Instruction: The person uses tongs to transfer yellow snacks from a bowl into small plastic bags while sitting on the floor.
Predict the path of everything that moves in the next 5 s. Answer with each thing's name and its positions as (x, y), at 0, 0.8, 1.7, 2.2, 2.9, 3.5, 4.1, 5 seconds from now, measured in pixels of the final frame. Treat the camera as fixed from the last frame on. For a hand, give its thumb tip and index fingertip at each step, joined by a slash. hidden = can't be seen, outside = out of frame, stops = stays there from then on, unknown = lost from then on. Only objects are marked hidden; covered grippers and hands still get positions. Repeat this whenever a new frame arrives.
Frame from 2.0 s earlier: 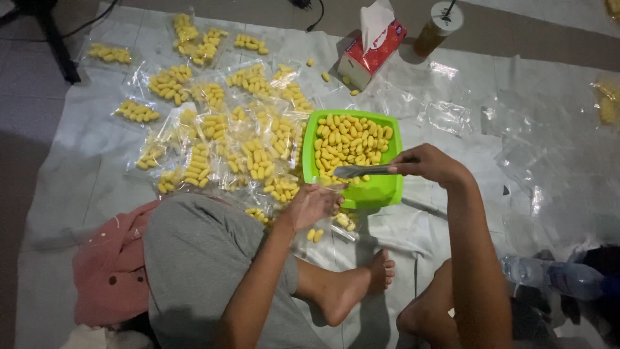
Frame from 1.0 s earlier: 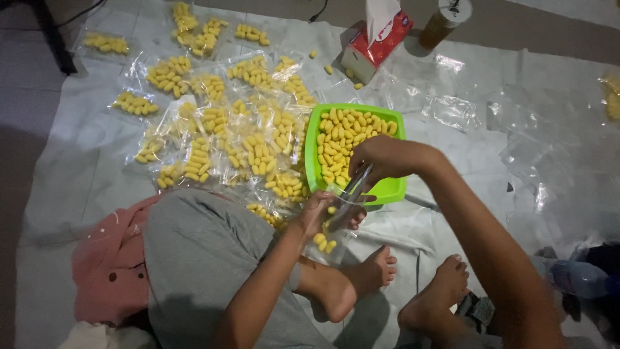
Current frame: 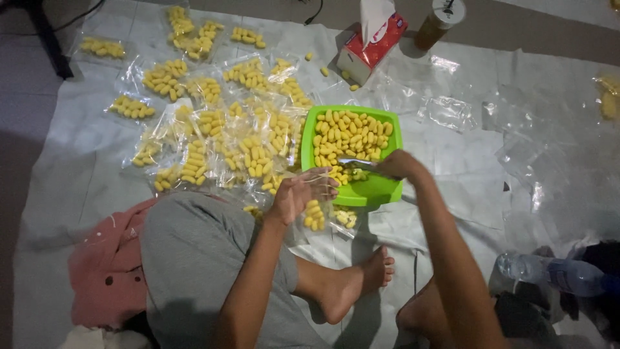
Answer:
metal tongs: (366, 165) (371, 161) (344, 196) (381, 153) (385, 175) stops
small clear plastic snack bag: (316, 204) (319, 209) (327, 227) (328, 211) (333, 198) (330, 201) stops
left hand: (291, 180)/(330, 168) (322, 181)/(334, 178) (345, 211)/(347, 199) (344, 198)/(353, 187) (333, 175)/(335, 169) (330, 176)/(329, 173) (330, 179)/(326, 177) (329, 179)/(325, 184)
right hand: (374, 169)/(380, 171) (390, 161)/(389, 158) (357, 193)/(347, 182) (396, 154)/(394, 141) (354, 178)/(351, 172) (343, 182)/(345, 181) (341, 184)/(343, 184) (334, 184)/(338, 184)

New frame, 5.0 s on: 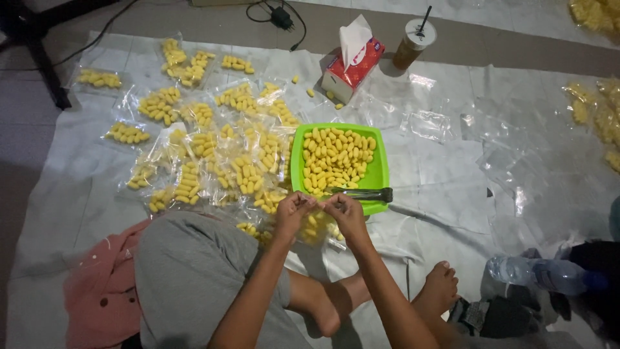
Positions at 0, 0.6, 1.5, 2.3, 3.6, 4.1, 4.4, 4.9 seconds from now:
metal tongs: (361, 194) (361, 194) (361, 194) (361, 194) (408, 156) (387, 165) (376, 148) (377, 148)
small clear plastic snack bag: (314, 224) (316, 221) (324, 218) (322, 199) (236, 181) stops
left hand: (315, 199)/(311, 205) (316, 201)/(314, 199) (329, 233)/(323, 217) (326, 227)/(316, 199) (251, 188)/(213, 180) (251, 188)/(219, 181) stops
right hand: (319, 204)/(323, 204) (330, 203)/(332, 201) (338, 200)/(341, 198) (322, 209)/(326, 193) (400, 170)/(413, 167) (387, 164)/(384, 173) (375, 147)/(369, 156) (378, 149)/(383, 155)

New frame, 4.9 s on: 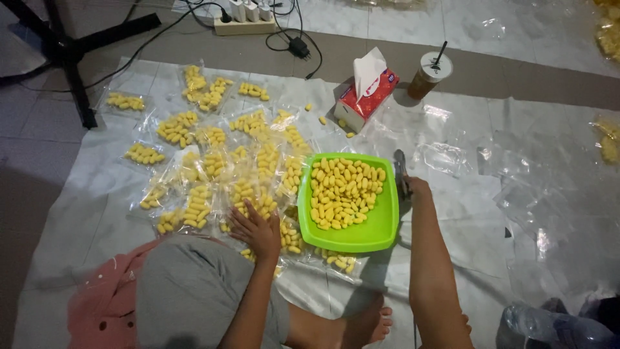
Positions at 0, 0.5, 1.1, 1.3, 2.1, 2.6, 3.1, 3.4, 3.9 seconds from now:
metal tongs: (401, 174) (456, 227) (386, 164) (384, 167) (393, 152) (370, 151) (435, 170) (416, 150) (359, 134)
right hand: (401, 174)/(407, 181) (467, 236)/(467, 234) (389, 167)/(393, 178) (392, 169)/(394, 172) (400, 154)/(405, 149) (379, 151)/(383, 152) (443, 173)/(461, 169) (422, 157)/(430, 148) (378, 142)/(377, 141)

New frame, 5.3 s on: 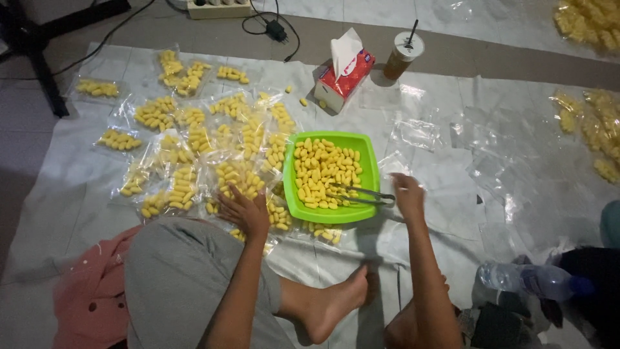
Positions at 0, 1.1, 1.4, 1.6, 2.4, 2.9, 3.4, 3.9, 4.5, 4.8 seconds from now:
metal tongs: (362, 196) (362, 196) (362, 196) (362, 196) hidden hidden (365, 202) (342, 196) (331, 195) (326, 202)
small clear plastic snack bag: (395, 169) (399, 180) (347, 192) (336, 198) (325, 215) (326, 220) (295, 199) (294, 198) (307, 205) (313, 208)
left hand: (261, 192)/(228, 183) (363, 219)/(349, 176) (358, 210)/(334, 156) (343, 213)/(335, 172) (321, 240)/(324, 196) (339, 237)/(330, 200) (309, 211)/(288, 179) (305, 208)/(281, 175) (319, 218)/(300, 179) (323, 222)/(311, 182)
right hand: (394, 180)/(391, 174) (413, 180)/(420, 167) (358, 190)/(356, 184) (357, 180)/(348, 184) (340, 221)/(325, 205) (337, 231)/(328, 202) (372, 212)/(376, 208) (346, 198)/(349, 202) (351, 197)/(351, 192) (337, 209)/(337, 194)

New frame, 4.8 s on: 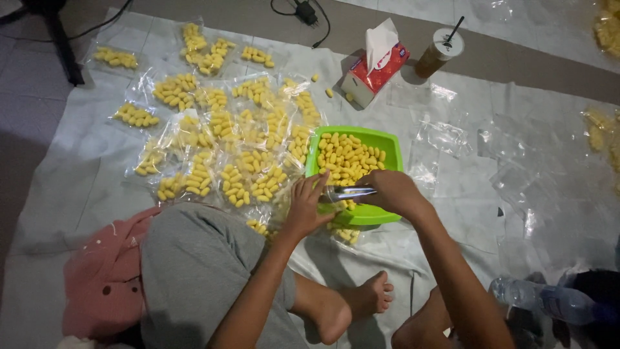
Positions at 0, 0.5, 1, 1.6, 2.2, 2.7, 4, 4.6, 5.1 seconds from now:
metal tongs: (347, 193) (389, 192) (355, 189) (350, 189) (378, 179) (357, 194) (342, 205) (357, 190) (374, 179)
small clear plastic snack bag: (327, 198) (311, 186) (310, 188) (322, 198) (316, 193) (297, 201) (314, 234) (316, 227) (316, 193)
left hand: (336, 212)/(328, 171) (325, 198)/(303, 162) (324, 203)/(303, 166) (331, 214)/(320, 173) (332, 214)/(320, 172) (271, 168)/(311, 164) (327, 195)/(348, 211) (322, 198)/(344, 213) (310, 172)/(312, 169)
right hand: (355, 201)/(354, 186) (393, 195)/(402, 200) (358, 190)/(361, 196) (366, 190)/(366, 187) (386, 185)/(391, 178) (365, 195)/(365, 199) (353, 206)/(347, 196) (367, 196)/(360, 177) (384, 187)/(384, 175)

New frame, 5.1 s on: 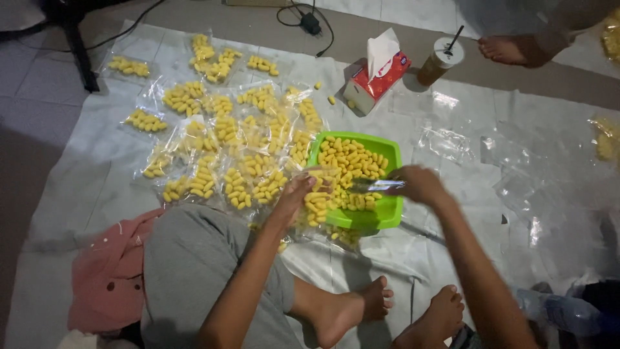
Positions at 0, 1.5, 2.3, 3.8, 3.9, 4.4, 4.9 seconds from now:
metal tongs: (376, 185) (360, 202) (370, 177) (379, 210) stops
small clear plastic snack bag: (319, 199) (330, 223) (323, 213) (323, 231) (321, 233) (324, 233) (321, 243)
left hand: (313, 178)/(315, 175) (346, 219)/(348, 200) (337, 197)/(338, 186) (328, 201)/(328, 202) (326, 202)/(327, 205) (330, 206)/(325, 200) (329, 214)/(324, 214)
right hand: (386, 193)/(386, 181) (374, 209)/(365, 198) (388, 191)/(382, 169) (343, 205)/(348, 218) (342, 210)/(344, 218) (342, 210)/(341, 214) (338, 216)/(337, 219)

